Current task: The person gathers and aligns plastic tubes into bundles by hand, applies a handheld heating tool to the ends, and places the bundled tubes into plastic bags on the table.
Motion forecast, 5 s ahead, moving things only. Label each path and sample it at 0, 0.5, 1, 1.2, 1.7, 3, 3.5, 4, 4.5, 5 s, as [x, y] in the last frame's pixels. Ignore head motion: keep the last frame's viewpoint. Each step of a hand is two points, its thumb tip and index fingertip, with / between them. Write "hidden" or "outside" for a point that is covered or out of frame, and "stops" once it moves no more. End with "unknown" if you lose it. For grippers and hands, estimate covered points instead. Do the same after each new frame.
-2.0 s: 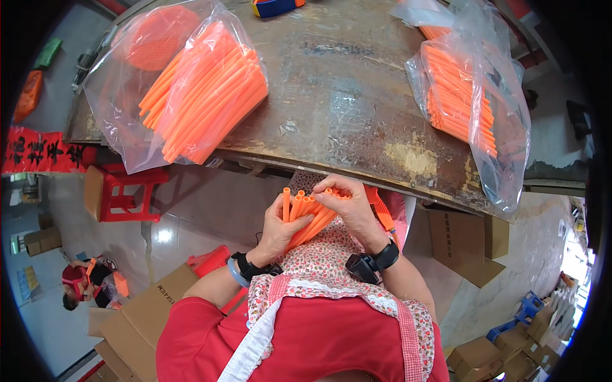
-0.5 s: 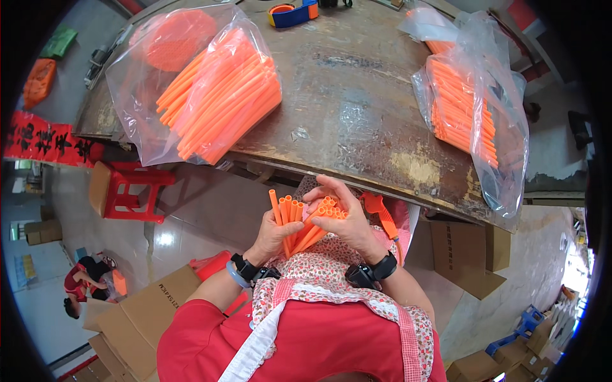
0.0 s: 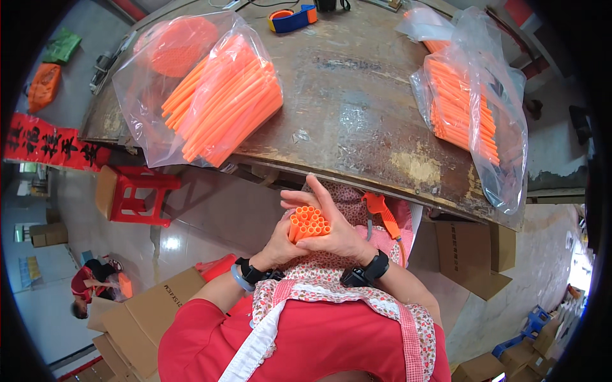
bundle of orange plastic tubes: [309, 224] [306, 218] [302, 221] [302, 221] [304, 220] [305, 206] [284, 247] [324, 215] [337, 215] [335, 215]
left hand: [311, 247]/[311, 221] [306, 241]/[313, 216] [299, 236]/[309, 210] [297, 237]/[306, 209] [297, 238]/[306, 207] [311, 229]/[313, 204] [285, 243]/[289, 243] [334, 233]/[334, 213] [335, 238]/[338, 220] [330, 234]/[336, 215]
right hand: [301, 244]/[308, 173] [307, 233]/[304, 178] [323, 232]/[308, 182] [327, 231]/[310, 182] [332, 227]/[314, 181] [330, 212]/[344, 167] [322, 242]/[310, 223] [331, 247]/[320, 205] [334, 229]/[322, 202] [336, 228]/[324, 206]

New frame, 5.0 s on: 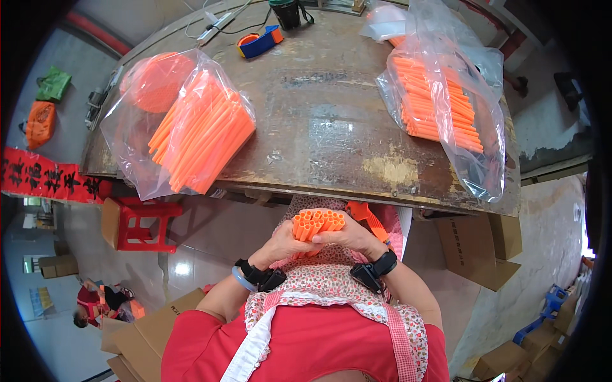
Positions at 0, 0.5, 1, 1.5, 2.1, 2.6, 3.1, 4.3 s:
bundle of orange plastic tubes: [316, 227] [318, 241] [321, 249] [322, 246] [282, 220] [277, 227] [280, 229] [284, 228]
left hand: [315, 246]/[319, 227] [318, 256]/[323, 235] [321, 263]/[326, 243] [323, 262]/[328, 241] [286, 220]/[288, 209] [279, 226]/[281, 219] [285, 232]/[283, 216] [293, 231]/[286, 214]
right hand: [314, 240]/[303, 220] [311, 258]/[296, 228] [316, 271]/[295, 235] [317, 268]/[297, 234] [325, 229]/[326, 199] [318, 228]/[317, 208] [316, 228]/[314, 211] [301, 236]/[309, 206]

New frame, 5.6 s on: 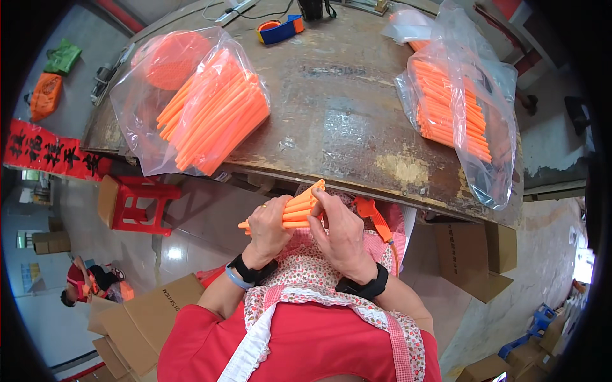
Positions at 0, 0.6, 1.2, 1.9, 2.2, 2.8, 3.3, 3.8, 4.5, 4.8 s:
bundle of orange plastic tubes: [287, 212] [285, 215] [284, 213] [278, 212] [242, 209] [211, 197] [160, 105] [177, 52] hidden hidden
orange handheld tool with metal nozzle: [372, 214] [372, 214] [372, 214] [371, 216] [360, 245] [356, 248] [358, 235] [359, 229] [356, 227] [353, 224]
left hand: [293, 218]/[291, 198] [299, 222]/[296, 214] [298, 226]/[292, 211] [288, 225]/[287, 216] [249, 216]/[243, 201] [223, 201]/[218, 185] [165, 108]/[163, 98] [193, 69]/[192, 47] [431, 85]/[435, 79] [441, 79]/[444, 72]
right hand: [311, 219]/[314, 191] [307, 253]/[299, 238] [307, 249]/[298, 236] [377, 238]/[387, 217] [369, 261]/[363, 248] [354, 269]/[351, 248] [357, 259]/[353, 236] [354, 246]/[350, 231] [355, 243]/[352, 225] [351, 242]/[350, 219]

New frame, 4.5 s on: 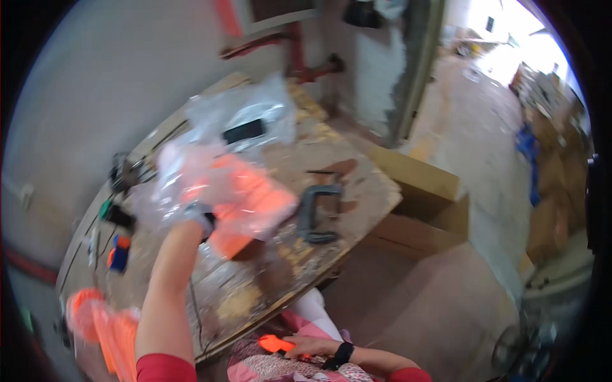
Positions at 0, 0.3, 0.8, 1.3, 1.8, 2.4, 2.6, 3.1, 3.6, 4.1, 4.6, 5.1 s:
bundle of orange plastic tubes: hidden [195, 195] [188, 136] [90, 184] [150, 306] outside outside [167, 336] [142, 313] [142, 296] [151, 312] [153, 314]
orange handheld tool with metal nozzle: [276, 344] [273, 345] [275, 345] [279, 346] [323, 359] [193, 326] [202, 368] [252, 362] [294, 375] [300, 375] [278, 368] [273, 376]
left hand: [217, 193]/[217, 183] [218, 180]/[216, 170] [200, 144]/[199, 136] [109, 184]/[98, 162] [162, 304]/[162, 296] outside/[269, 369] outside [155, 330]/[152, 314] [125, 308]/[127, 293] [155, 294]/[148, 286] [132, 303]/[136, 299] [133, 307]/[139, 302]
right hand: [285, 355]/[279, 340] [282, 357]/[273, 338] [282, 354]/[275, 341] [291, 357]/[280, 345] [328, 373]/[325, 361] [211, 346]/[199, 326] [223, 374]/[215, 363] [264, 371]/[249, 349] outside/[294, 363] [308, 381]/[299, 362] [288, 377]/[278, 357] [285, 381]/[271, 361]

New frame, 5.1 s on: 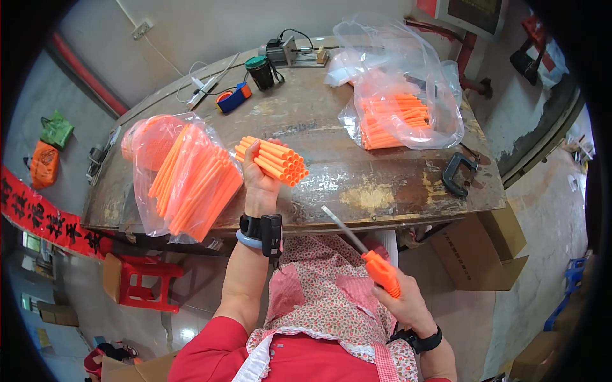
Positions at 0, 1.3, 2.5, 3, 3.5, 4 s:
bundle of orange plastic tubes: [272, 160] [277, 196] [295, 288] stops
orange handheld tool with metal nozzle: [382, 272] [371, 277] [344, 245] stops
left hand: [256, 141]/[264, 141] [275, 204]/[276, 182] [300, 306]/[299, 286] [301, 305]/[300, 286] [302, 304]/[299, 283] [296, 301]/[293, 279]
right hand: [373, 290]/[375, 262] [369, 297]/[368, 274] [311, 287]/[307, 269] [313, 285]/[308, 266] [317, 286]/[310, 270] [322, 282]/[317, 254]

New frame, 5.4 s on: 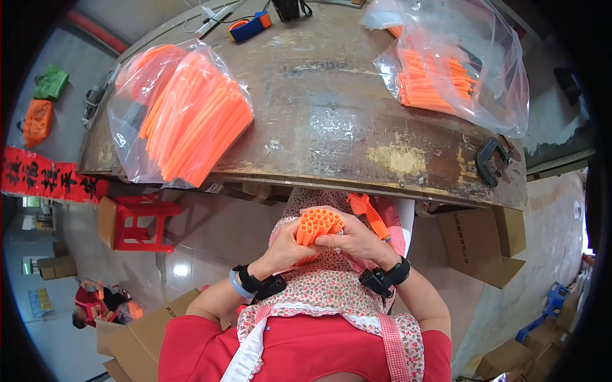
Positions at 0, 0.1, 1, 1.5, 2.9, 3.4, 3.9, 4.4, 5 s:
bundle of orange plastic tubes: [316, 230] [316, 229] [315, 235] [310, 235] [303, 239] [306, 241] [309, 239] stops
left hand: [319, 247]/[321, 227] [320, 248]/[322, 227] [319, 243]/[319, 230] [303, 232]/[300, 220] [301, 240]/[302, 234] [295, 244]/[298, 238] [302, 249]/[300, 228] [305, 247]/[302, 228] [310, 247]/[309, 229]
right hand: [316, 240]/[308, 215] [317, 241]/[308, 214] [314, 232]/[310, 218] [317, 225]/[320, 216] [314, 227]/[308, 218] [319, 258]/[311, 185] [317, 255]/[309, 189] [314, 246]/[299, 219] [307, 234]/[307, 209]

